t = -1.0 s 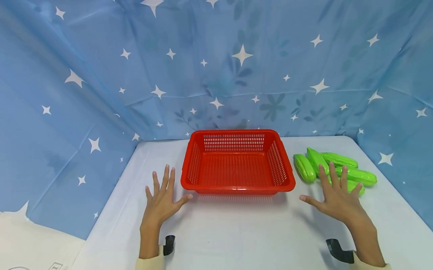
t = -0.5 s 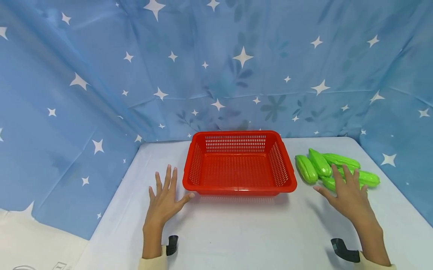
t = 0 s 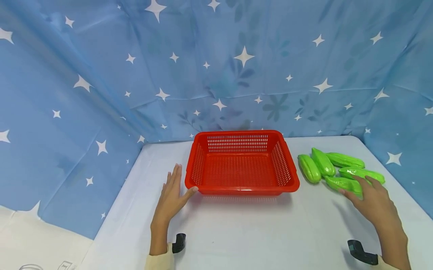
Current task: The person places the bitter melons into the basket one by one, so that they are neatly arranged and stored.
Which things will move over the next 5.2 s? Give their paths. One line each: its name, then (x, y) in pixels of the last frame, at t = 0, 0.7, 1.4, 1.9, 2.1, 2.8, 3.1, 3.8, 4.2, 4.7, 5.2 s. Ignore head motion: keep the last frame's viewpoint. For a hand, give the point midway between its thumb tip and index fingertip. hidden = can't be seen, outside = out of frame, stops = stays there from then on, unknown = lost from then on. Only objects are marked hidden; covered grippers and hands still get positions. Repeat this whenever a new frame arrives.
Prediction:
green bitter melon: (344, 186) (344, 186) (346, 187) (345, 187) (344, 187) (341, 172) (322, 161) (271, 146) (254, 143) (236, 150) (226, 154)
right hand: (353, 185) (356, 190) (357, 191) (357, 191) (358, 192) (350, 176) (330, 166) (279, 148) (262, 143) (241, 151) (229, 155)

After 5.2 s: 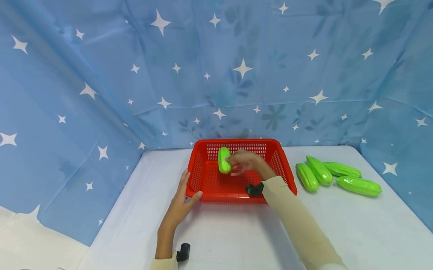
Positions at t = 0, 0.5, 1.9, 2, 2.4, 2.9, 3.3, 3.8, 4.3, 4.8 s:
green bitter melon: (225, 160) (215, 167) (208, 171) stops
right hand: (228, 162) (220, 168) (212, 170) (212, 170) (212, 170) (212, 170) (212, 170) (213, 169) (215, 170) (224, 168)

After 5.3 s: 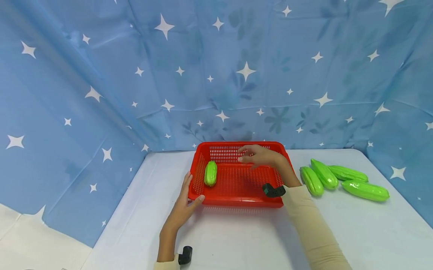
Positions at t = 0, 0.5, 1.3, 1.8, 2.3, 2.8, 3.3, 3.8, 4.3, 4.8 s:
green bitter melon: (366, 191) (366, 191) (366, 191) (366, 191) (365, 190) (366, 191) (363, 182) (354, 171) (333, 161) (311, 155)
right hand: (242, 157) (288, 146) (372, 172) (379, 185) (376, 187) (380, 192) (374, 185) (360, 173) (338, 163) (316, 152)

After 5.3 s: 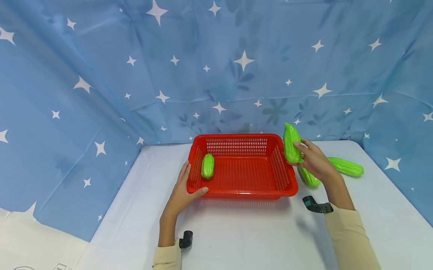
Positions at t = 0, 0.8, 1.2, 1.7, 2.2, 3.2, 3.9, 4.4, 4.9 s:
green bitter melon: (292, 144) (256, 149) (241, 157) (232, 162) (224, 166) (220, 166) stops
right hand: (298, 139) (255, 149) (242, 158) (233, 161) (224, 166) (220, 166) (223, 164) (224, 163) (229, 161)

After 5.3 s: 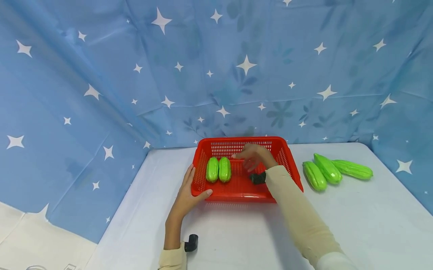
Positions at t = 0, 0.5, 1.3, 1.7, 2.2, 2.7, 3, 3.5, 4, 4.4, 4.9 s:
green bitter melon: (353, 170) (353, 170) (353, 170) (353, 170) (353, 170) (352, 169) (352, 169) (354, 169) (361, 164) (369, 160) (360, 155)
right hand: (240, 157) (261, 146) (360, 146) (376, 161) (367, 167) (365, 168) (365, 167) (366, 167) (376, 167) (383, 164) (368, 156)

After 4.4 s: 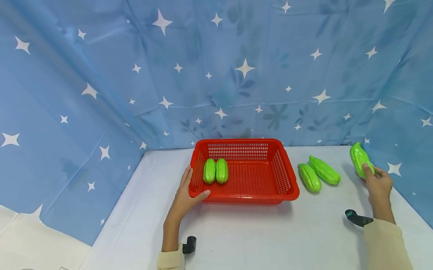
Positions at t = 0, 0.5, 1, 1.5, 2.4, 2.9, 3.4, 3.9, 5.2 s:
green bitter melon: (362, 161) (353, 157) (344, 153) (330, 148) (285, 145) (257, 154) (245, 160) (240, 167) (234, 171)
right hand: (374, 166) (361, 158) (347, 153) (338, 143) (290, 141) (260, 148) (247, 156) (242, 167) (235, 169)

